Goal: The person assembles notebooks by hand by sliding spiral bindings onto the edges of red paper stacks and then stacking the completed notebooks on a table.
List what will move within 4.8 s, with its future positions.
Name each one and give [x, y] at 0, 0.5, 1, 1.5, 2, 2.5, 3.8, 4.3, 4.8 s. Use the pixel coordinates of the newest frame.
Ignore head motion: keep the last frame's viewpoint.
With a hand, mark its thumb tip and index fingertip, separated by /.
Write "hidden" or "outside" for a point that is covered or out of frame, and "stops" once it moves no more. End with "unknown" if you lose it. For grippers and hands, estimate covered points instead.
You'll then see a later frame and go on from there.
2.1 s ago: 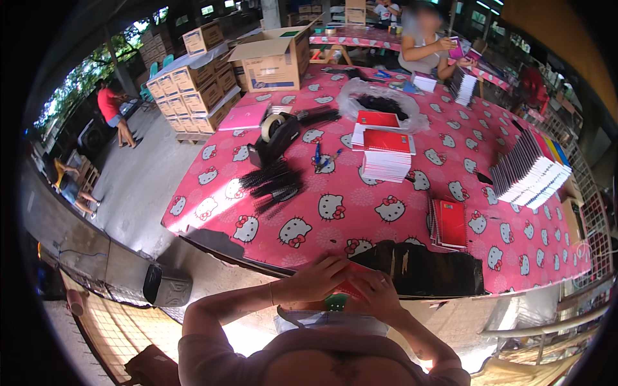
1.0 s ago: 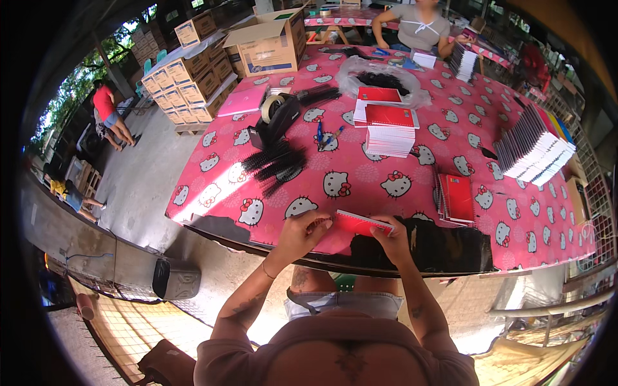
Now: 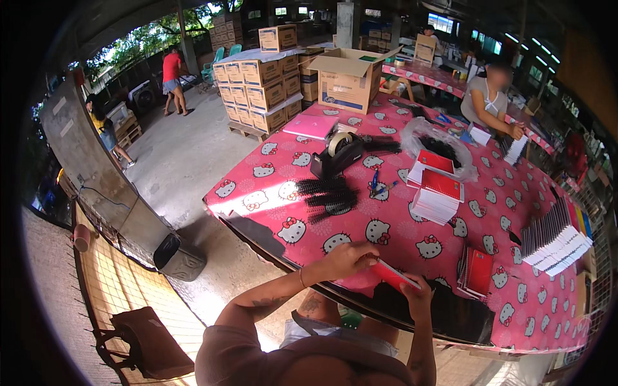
red notebook: [394, 276] [396, 278] [402, 280] [399, 283] [403, 284] [400, 290] [383, 281] [395, 290] [396, 285]
black spiral binding coil: [363, 255] [365, 257] [373, 246] [379, 253] [386, 258] [384, 267] [368, 267] [374, 272] [380, 258]
left hand: [374, 260]/[375, 254] [378, 267]/[380, 259] [394, 274]/[399, 250] [392, 273]/[401, 246] [397, 296]/[401, 259] [392, 287]/[399, 261] [378, 282]/[381, 274] [386, 288]/[390, 279] [385, 307]/[392, 274]
right hand: [401, 284]/[404, 276] [401, 286]/[402, 275] [408, 284]/[410, 275] [408, 284]/[410, 275] [410, 283]/[412, 273] [403, 290]/[403, 281] [386, 286]/[388, 278] [394, 296]/[395, 286] [400, 289]/[399, 282]

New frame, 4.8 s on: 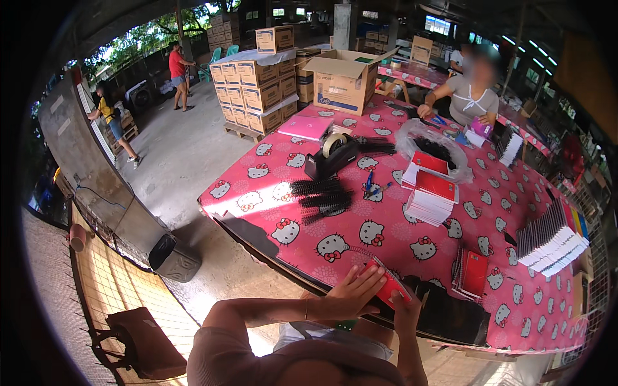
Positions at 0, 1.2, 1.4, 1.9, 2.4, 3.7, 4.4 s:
red notebook: [390, 287] [376, 285] [376, 283] [379, 289] [408, 291] [476, 269] [476, 269]
stack of unbound red notebooks: [435, 189] [435, 189] [435, 189] [435, 189] [435, 189] [429, 185] [421, 185]
black spiral binding coil: [374, 261] [368, 268] [378, 277] [374, 280] [406, 281] [466, 264] [466, 264]
left hand: [379, 309]/[385, 275] [384, 319]/[392, 283] [388, 297]/[394, 276] [388, 297]/[393, 285] [410, 293]/[424, 284] [420, 183]/[413, 178] [414, 180]/[406, 177]
right hand: [394, 291]/[393, 284] [378, 294]/[380, 282] [379, 293]/[382, 282] [399, 300]/[401, 297] [410, 299]/[418, 279] [429, 217]/[446, 207] [439, 213]/[443, 211]

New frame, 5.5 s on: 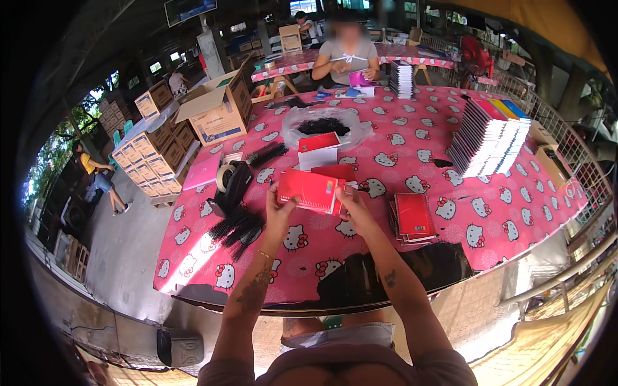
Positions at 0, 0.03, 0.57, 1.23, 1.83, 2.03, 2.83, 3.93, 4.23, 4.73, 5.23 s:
stack of unbound red notebooks: [309, 191] [312, 197] [318, 236] [326, 216] stops
red notebook: hidden hidden hidden [326, 212] [334, 259] [330, 261] [329, 263] [328, 270] stops
black spiral binding coil: hidden hidden hidden hidden hidden hidden [262, 250] [286, 269] [287, 269] [288, 266] [291, 260]
left hand: [298, 201]/[283, 183] [301, 208]/[283, 186] [311, 255]/[297, 224] [320, 232]/[320, 220] [317, 255]/[321, 242] [314, 267]/[315, 251] [277, 252]/[274, 245] [298, 274]/[301, 261] [297, 273]/[302, 260] [303, 274]/[299, 261] [318, 266]/[290, 236]
right hand: [332, 199]/[338, 189] [331, 205]/[340, 190] [326, 251]/[340, 217] [355, 203]/[364, 193] [341, 259]/[347, 237] [333, 261]/[338, 242] [334, 269]/[331, 260] [335, 275]/[330, 266] [335, 276]/[329, 266] [335, 274]/[330, 265] [329, 273]/[328, 262]

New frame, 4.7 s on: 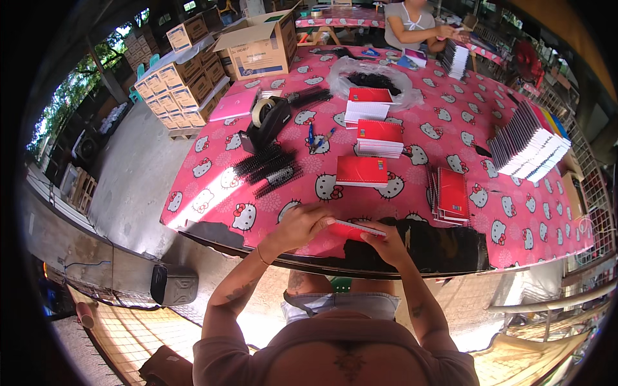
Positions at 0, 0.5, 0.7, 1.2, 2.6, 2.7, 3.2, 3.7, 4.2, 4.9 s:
red notebook: [356, 232] [355, 233] [356, 234] [356, 241] [357, 227] [355, 232] [352, 235] [431, 201] [451, 195] [451, 195]
red notebook: hidden hidden hidden hidden hidden hidden hidden [363, 170] [372, 230] [359, 227]
black spiral binding coil: [317, 217] [322, 211] [332, 215] [339, 226] [345, 219] [346, 223] [347, 228] [449, 204] [437, 193] [437, 193]
left hand: [331, 229]/[331, 214] [348, 223]/[327, 186] [351, 241]/[335, 204] [361, 257]/[347, 220] [361, 235]/[359, 215] [360, 233]/[362, 222] [358, 235]/[359, 226] [363, 188]/[366, 176] [359, 223]/[367, 216] [321, 222]/[323, 213]
right hand: [363, 235]/[359, 224] [360, 233]/[359, 221] [358, 234]/[356, 222] [354, 240]/[351, 228] [352, 239]/[351, 225] [357, 240]/[357, 226] [370, 236]/[373, 232] [434, 204]/[448, 184] [375, 233]/[385, 211] [363, 233]/[361, 221]

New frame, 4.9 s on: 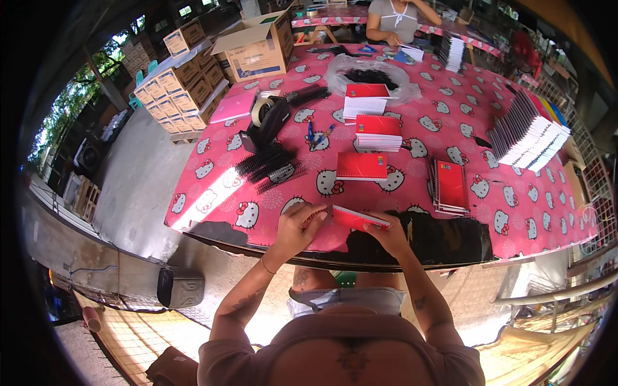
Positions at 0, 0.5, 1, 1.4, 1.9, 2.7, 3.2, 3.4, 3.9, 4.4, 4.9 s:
red notebook: [360, 220] [360, 220] [361, 226] [365, 227] [362, 225] [364, 233] [365, 227] [363, 228] [366, 236] [452, 179] [452, 180]
black spiral binding coil: [314, 214] [313, 209] [321, 202] [340, 207] [357, 214] [349, 224] [349, 221] [345, 220] [350, 226] [439, 178] [439, 178]
left hand: [322, 216]/[324, 207] [322, 210]/[321, 205] [346, 228]/[336, 195] [354, 253]/[340, 216] [362, 271]/[361, 233] [373, 263]/[373, 228] [372, 232]/[375, 221] [372, 231]/[375, 223] [375, 237]/[377, 228] [354, 182]/[357, 171] [357, 192]/[358, 181]
right hand: [365, 226]/[363, 214] [364, 226]/[363, 216] [363, 230]/[362, 221] [363, 228]/[361, 220] [367, 230]/[363, 219] [360, 236]/[354, 222] [375, 236]/[374, 220] [387, 228]/[383, 223] [383, 230]/[390, 227] [433, 202]/[448, 176] [379, 213]/[400, 178]

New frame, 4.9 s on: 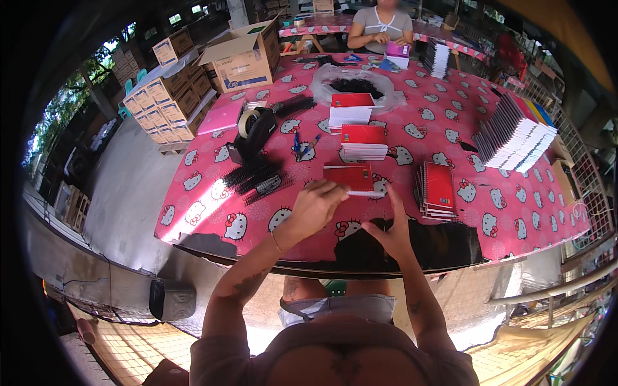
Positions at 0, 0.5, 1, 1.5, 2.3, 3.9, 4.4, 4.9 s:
red notebook: [350, 186] [354, 230] [353, 232] [350, 236] [354, 236] [351, 250] stops
black spiral binding coil: hidden [266, 183] [308, 225] [312, 225] [324, 216] [332, 240] stops
left hand: [344, 201]/[346, 190] [283, 182]/[282, 175] [318, 227]/[318, 215] [328, 233]/[327, 221] [349, 239]/[333, 201] [347, 248]/[343, 239] stops
right hand: [367, 221]/[387, 187] [359, 234]/[360, 223] [358, 235]/[357, 227] [358, 241]/[356, 232] [357, 235]/[357, 225] [568, 223]/[592, 184] [569, 232]/[595, 197] unknown

